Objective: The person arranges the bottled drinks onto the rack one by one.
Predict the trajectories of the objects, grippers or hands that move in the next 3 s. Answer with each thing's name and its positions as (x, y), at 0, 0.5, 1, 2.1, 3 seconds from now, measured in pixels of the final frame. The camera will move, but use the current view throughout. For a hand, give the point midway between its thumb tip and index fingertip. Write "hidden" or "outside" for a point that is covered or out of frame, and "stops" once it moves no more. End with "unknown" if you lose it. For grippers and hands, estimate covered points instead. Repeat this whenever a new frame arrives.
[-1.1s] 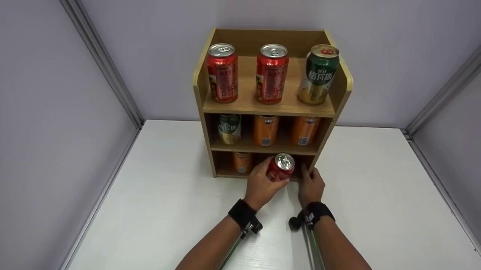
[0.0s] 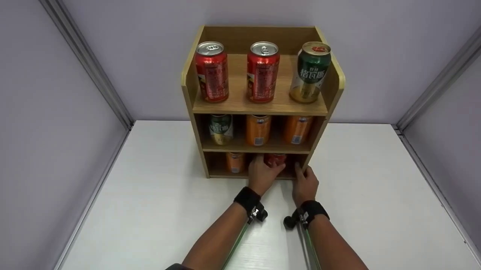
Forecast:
left hand: (279, 161) (279, 158) (279, 156) (266, 154) (194, 146)

